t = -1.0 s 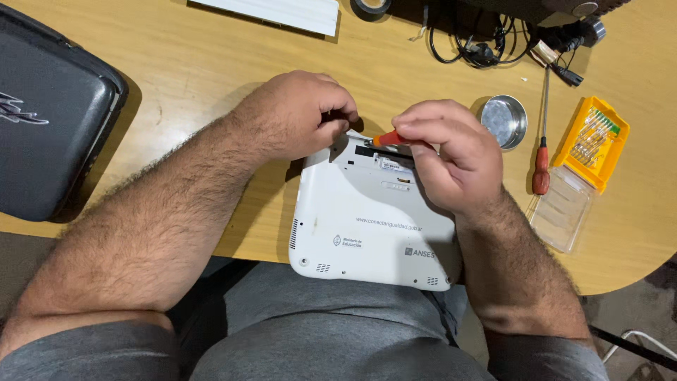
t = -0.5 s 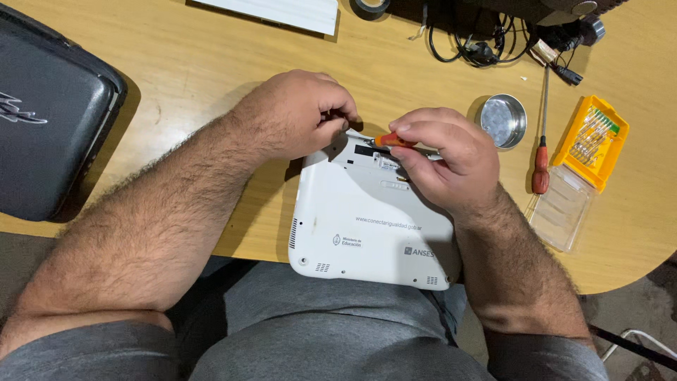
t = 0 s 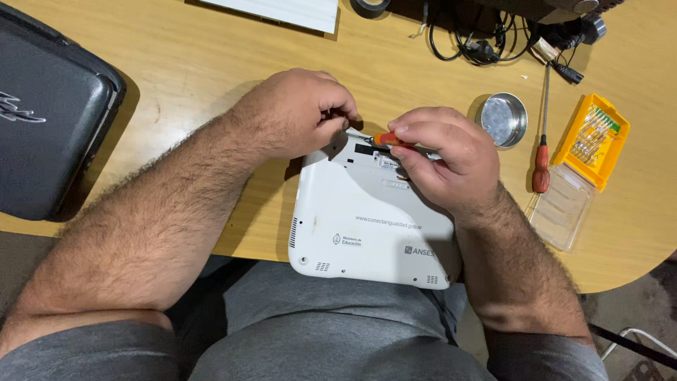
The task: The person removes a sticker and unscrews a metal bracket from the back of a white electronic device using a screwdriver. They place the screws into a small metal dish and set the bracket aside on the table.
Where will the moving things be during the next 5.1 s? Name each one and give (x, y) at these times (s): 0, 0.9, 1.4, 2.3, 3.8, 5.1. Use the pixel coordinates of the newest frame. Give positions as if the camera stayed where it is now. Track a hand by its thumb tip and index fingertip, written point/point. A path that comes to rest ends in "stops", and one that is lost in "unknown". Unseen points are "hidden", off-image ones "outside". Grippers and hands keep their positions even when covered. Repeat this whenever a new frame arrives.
small orange and red screwdriver: (389, 139) (389, 138) (390, 138) (397, 139) (442, 135) (535, 126)
left hand: (340, 121)/(353, 121) (341, 126)/(351, 121) (342, 124)/(353, 121) (342, 120)/(348, 119) (368, 140)/(364, 133) (365, 123)/(370, 116)
right hand: (391, 143)/(397, 132) (414, 143)/(398, 129) (409, 148)/(399, 128) (404, 140)/(399, 138) (469, 135)/(464, 134) (535, 125)/(530, 118)

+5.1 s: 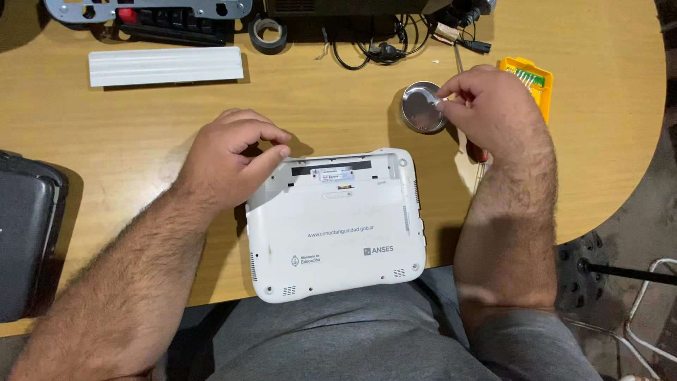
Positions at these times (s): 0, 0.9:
small orange and red screwdriver: (446, 106) (451, 198)
right hand: (445, 105)/(440, 100) (439, 226)/(446, 219)

